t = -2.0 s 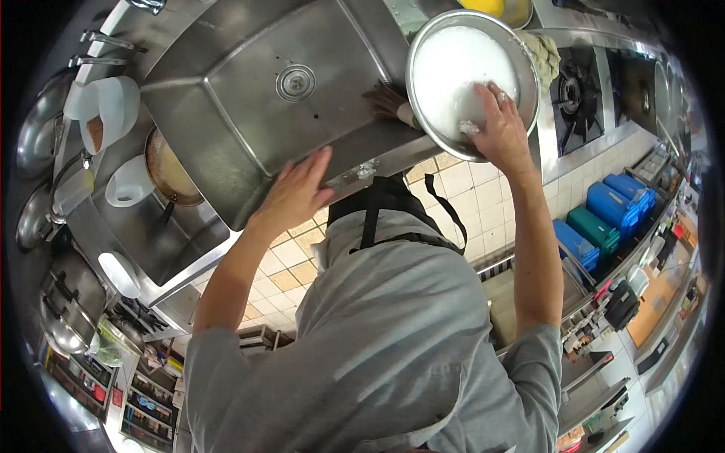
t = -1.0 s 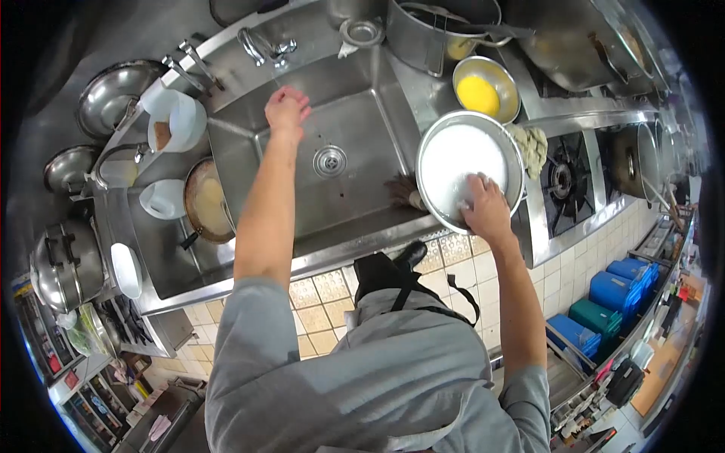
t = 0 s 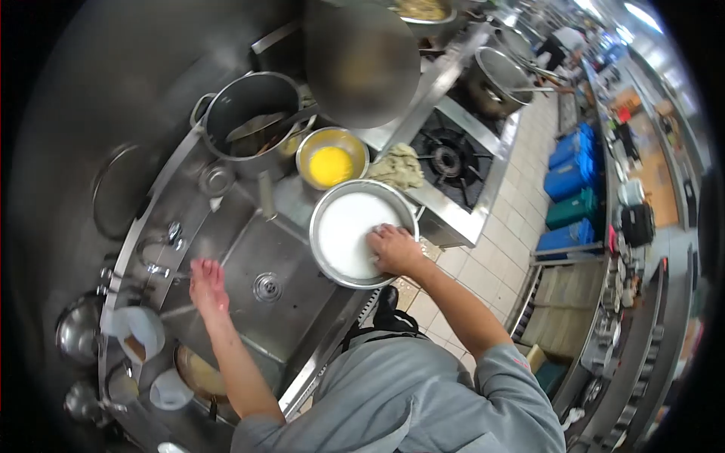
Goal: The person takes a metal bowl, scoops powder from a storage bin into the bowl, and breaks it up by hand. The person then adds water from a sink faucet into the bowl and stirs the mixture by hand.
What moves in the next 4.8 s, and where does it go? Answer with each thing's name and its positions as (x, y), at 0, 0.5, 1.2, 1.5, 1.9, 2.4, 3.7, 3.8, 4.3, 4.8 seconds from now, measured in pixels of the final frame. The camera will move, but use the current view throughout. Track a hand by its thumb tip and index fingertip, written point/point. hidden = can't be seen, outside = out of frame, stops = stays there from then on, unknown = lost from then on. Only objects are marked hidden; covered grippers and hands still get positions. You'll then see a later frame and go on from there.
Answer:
left hand: (194, 264)/(200, 258) (169, 222)/(178, 219) (322, 228)/(304, 216) (321, 233)/(313, 216) (319, 237)/(313, 220) (321, 237)/(313, 219) (322, 243)/(311, 223) stops
right hand: (379, 257)/(373, 238) (378, 259)/(364, 234) (371, 261)/(358, 227) (370, 250)/(359, 222) (360, 242)/(352, 222) (360, 240)/(354, 201) (349, 259)/(333, 233) (344, 253)/(331, 229) (352, 242)/(339, 223) (341, 233)/(336, 207)

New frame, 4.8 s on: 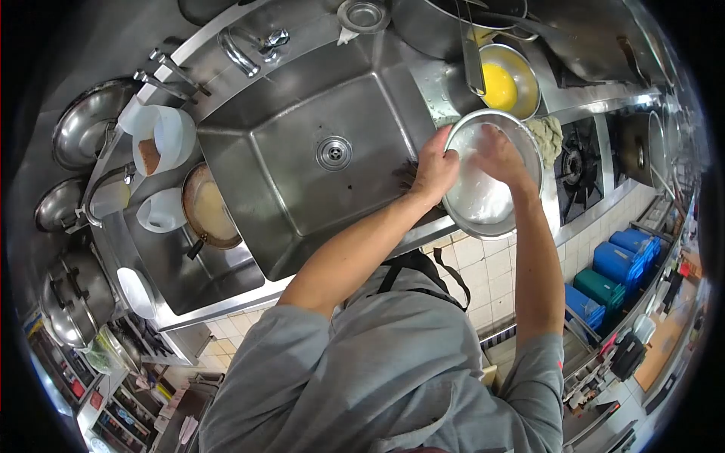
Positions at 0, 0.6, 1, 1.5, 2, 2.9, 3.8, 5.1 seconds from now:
left hand: (451, 153)/(458, 127) (457, 151)/(458, 125) (455, 154)/(461, 127) (454, 153)/(459, 128) (453, 170)/(454, 142) (453, 152)/(456, 124) stops
right hand: (472, 157)/(481, 128) (458, 187)/(448, 170) (485, 219)/(479, 192) (481, 206)/(485, 171) (485, 180)/(490, 160) (495, 172)/(509, 145) (475, 196)/(473, 166) (499, 188)/(502, 176)

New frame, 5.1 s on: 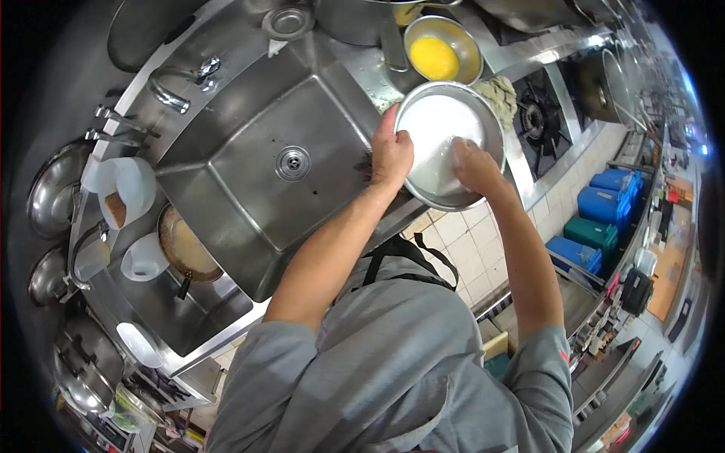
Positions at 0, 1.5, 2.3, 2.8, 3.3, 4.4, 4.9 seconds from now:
left hand: (401, 133)/(400, 105) (401, 133)/(400, 104) (406, 120)/(401, 100) stops
right hand: (459, 159)/(460, 147) (444, 184)/(451, 172) (408, 143)/(411, 128) (440, 126)/(440, 113) (426, 178)/(427, 162) (451, 121)/(456, 109) (416, 157)/(413, 135)

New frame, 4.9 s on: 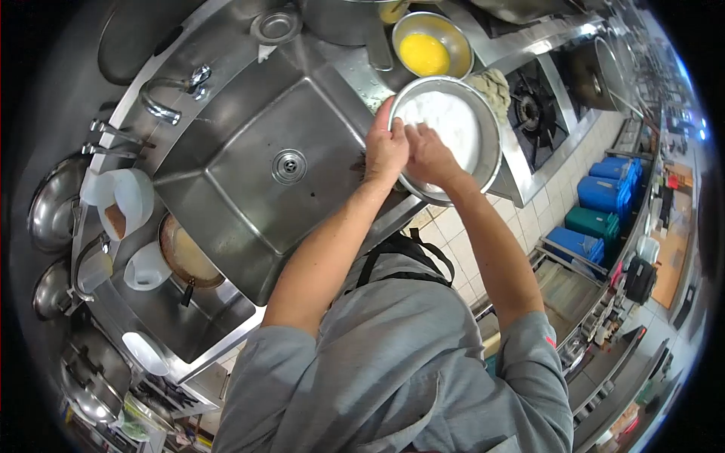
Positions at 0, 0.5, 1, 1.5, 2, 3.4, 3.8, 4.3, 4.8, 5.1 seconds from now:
right hand: (410, 154)/(406, 133) (440, 184)/(426, 162) (438, 148)/(438, 144) (448, 143)/(448, 136) (472, 87)/(471, 79) (424, 132)/(426, 114) (407, 156)/(402, 142) (427, 120)/(424, 115) (459, 147)/(459, 145) (453, 166)/(452, 160)

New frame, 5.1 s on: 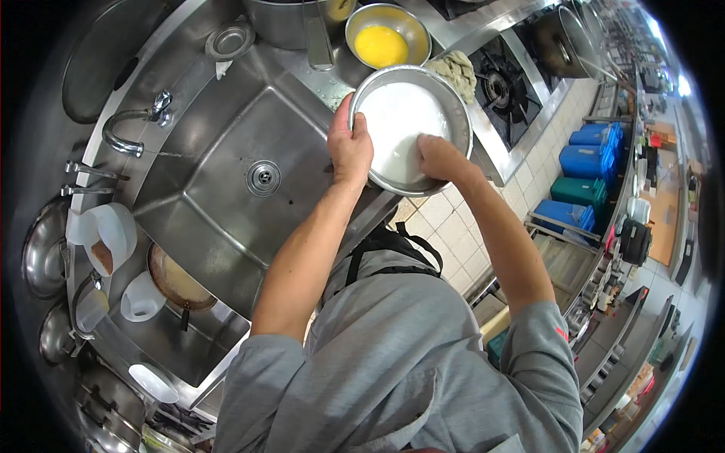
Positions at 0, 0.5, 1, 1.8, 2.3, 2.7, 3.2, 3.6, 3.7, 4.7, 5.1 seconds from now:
left hand: (360, 114)/(353, 96) (359, 114)/(352, 95) (359, 114)/(352, 96) (359, 115)/(352, 95) (361, 114)/(354, 95) (362, 115)/(357, 95) (362, 115)/(354, 95) (316, 109)/(310, 98) (261, 108)/(265, 101) (165, 157)/(174, 140) (275, 174)/(285, 162)
right hand: (424, 154)/(422, 148) (369, 151)/(366, 139) (401, 123)/(402, 109) (377, 138)/(373, 122) (426, 145)/(420, 135) (417, 164)/(414, 149) (448, 118)/(470, 96) (419, 109)/(431, 75) (417, 116)/(426, 82) (175, 155)/(171, 149) (206, 173)/(200, 162)

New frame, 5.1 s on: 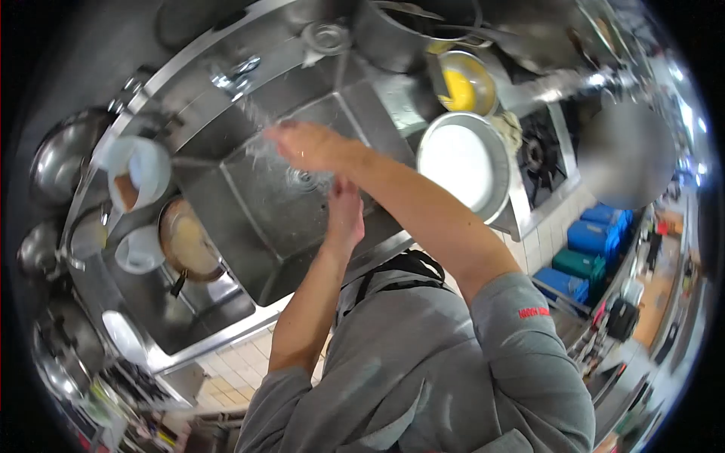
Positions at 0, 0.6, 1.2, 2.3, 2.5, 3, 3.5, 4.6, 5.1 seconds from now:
large metal bowl of white mixture: (463, 169) (449, 173) (326, 153) (463, 174) stops
left hand: (345, 171)/(352, 164) (414, 199)/(407, 172) (306, 205)/(298, 183) (428, 184)/(421, 177) (434, 162)/(423, 169) (427, 158)/(416, 157) (423, 176)/(414, 159) (369, 161)/(360, 150) (267, 104)/(273, 98)
right hand: (281, 146)/(275, 134) (460, 146)/(451, 128) (461, 167)/(452, 153) (460, 154)/(465, 139) (440, 161)/(442, 146) (444, 206)/(438, 198) (458, 150)/(463, 119) (452, 177)/(452, 169) (376, 147)/(368, 135)

